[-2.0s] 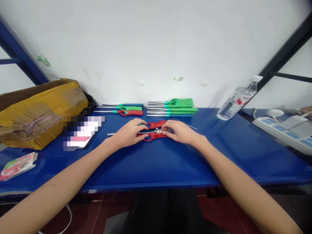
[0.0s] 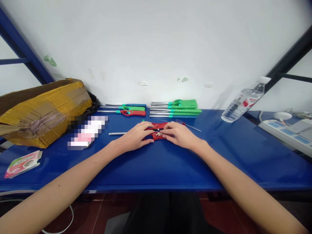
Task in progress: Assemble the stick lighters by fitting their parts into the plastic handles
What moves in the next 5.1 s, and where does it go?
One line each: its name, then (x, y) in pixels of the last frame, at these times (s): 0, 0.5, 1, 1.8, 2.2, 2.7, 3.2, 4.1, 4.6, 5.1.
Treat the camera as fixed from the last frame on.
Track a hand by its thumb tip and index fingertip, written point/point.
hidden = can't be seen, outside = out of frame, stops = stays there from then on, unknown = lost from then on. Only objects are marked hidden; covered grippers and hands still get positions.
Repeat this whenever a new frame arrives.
left hand: (154, 141)/(157, 133) (153, 140)/(160, 135) (153, 140)/(161, 134) (156, 143)/(161, 134) (155, 142)/(161, 134) (155, 140)/(162, 136) (155, 142)/(162, 134) (149, 136)/(150, 126) (142, 132)/(143, 131) (140, 131)/(142, 131)
right hand: (163, 136)/(159, 134) (164, 135)/(160, 135) (165, 135)/(159, 131) (174, 132)/(168, 135) (172, 133)/(168, 134) (171, 134)/(168, 135) (169, 134)/(165, 134) (167, 134)/(165, 132) stops

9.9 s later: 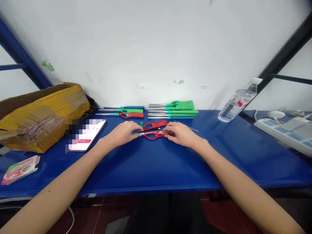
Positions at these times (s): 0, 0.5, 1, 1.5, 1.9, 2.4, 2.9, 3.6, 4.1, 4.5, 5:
left hand: (140, 135)/(143, 133) (141, 136)/(143, 136) (142, 135)/(145, 134) (143, 135)/(144, 135) (143, 136)/(144, 136) (143, 136)/(146, 135) (142, 135)/(145, 136) (144, 135)/(146, 136) (145, 135)/(147, 134) (142, 127)/(144, 121) (136, 126)/(138, 124)
right hand: (166, 135)/(163, 133) (166, 135)/(162, 132) (165, 133)/(163, 131) (169, 131)/(166, 130) (168, 134)/(167, 135) (169, 131)/(168, 132) (168, 132)/(169, 134) (159, 133)/(158, 130) stops

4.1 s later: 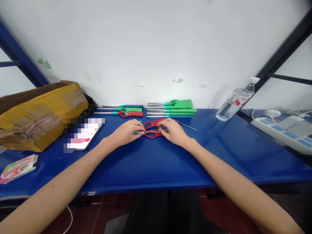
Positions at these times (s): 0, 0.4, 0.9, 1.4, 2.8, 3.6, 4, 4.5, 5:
small green plastic trigger piece: (141, 122) (140, 124) (135, 125) (140, 122) (144, 129) (144, 128) (144, 128) (145, 131) (147, 130)
left hand: (144, 133)/(146, 133) (140, 126)/(143, 120) (135, 125)/(137, 123) (139, 122)/(136, 122) (146, 129)/(146, 129) (146, 129)/(147, 127) (145, 130)/(146, 128) (145, 133)/(148, 131) (148, 133)/(149, 131)

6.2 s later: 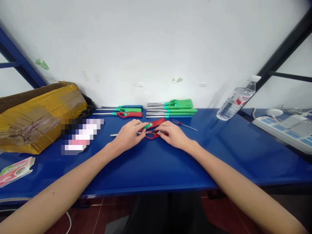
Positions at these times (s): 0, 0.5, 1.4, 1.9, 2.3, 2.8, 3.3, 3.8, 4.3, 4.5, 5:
small green plastic trigger piece: (148, 125) (145, 123) (144, 128) (146, 129) (146, 127) (146, 128) (146, 131) (148, 132) (149, 133) stops
left hand: (145, 130)/(149, 125) (145, 127)/(147, 122) (150, 133)/(146, 128) (148, 131)/(149, 126) (145, 130)/(150, 120) (147, 133)/(149, 126) (147, 133)/(150, 129) (149, 135)/(150, 130) (150, 136)/(153, 133) (151, 136)/(153, 133) (153, 136)/(154, 133)

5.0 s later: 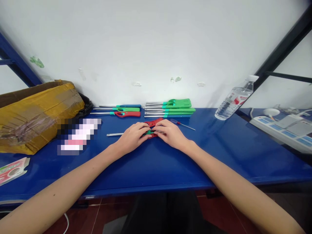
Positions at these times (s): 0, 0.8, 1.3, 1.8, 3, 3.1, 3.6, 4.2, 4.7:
small green plastic trigger piece: (149, 132) (149, 132) (149, 134) (149, 134) (148, 131) (147, 131) (144, 128) (142, 126) (145, 129)
left hand: (151, 135)/(152, 132) (152, 136)/(153, 133) (152, 138)/(153, 133) (151, 137)/(152, 133) (145, 132)/(150, 129) (143, 131)/(150, 129) (142, 128)/(148, 127) (143, 128)/(146, 126) (146, 128)/(146, 127)

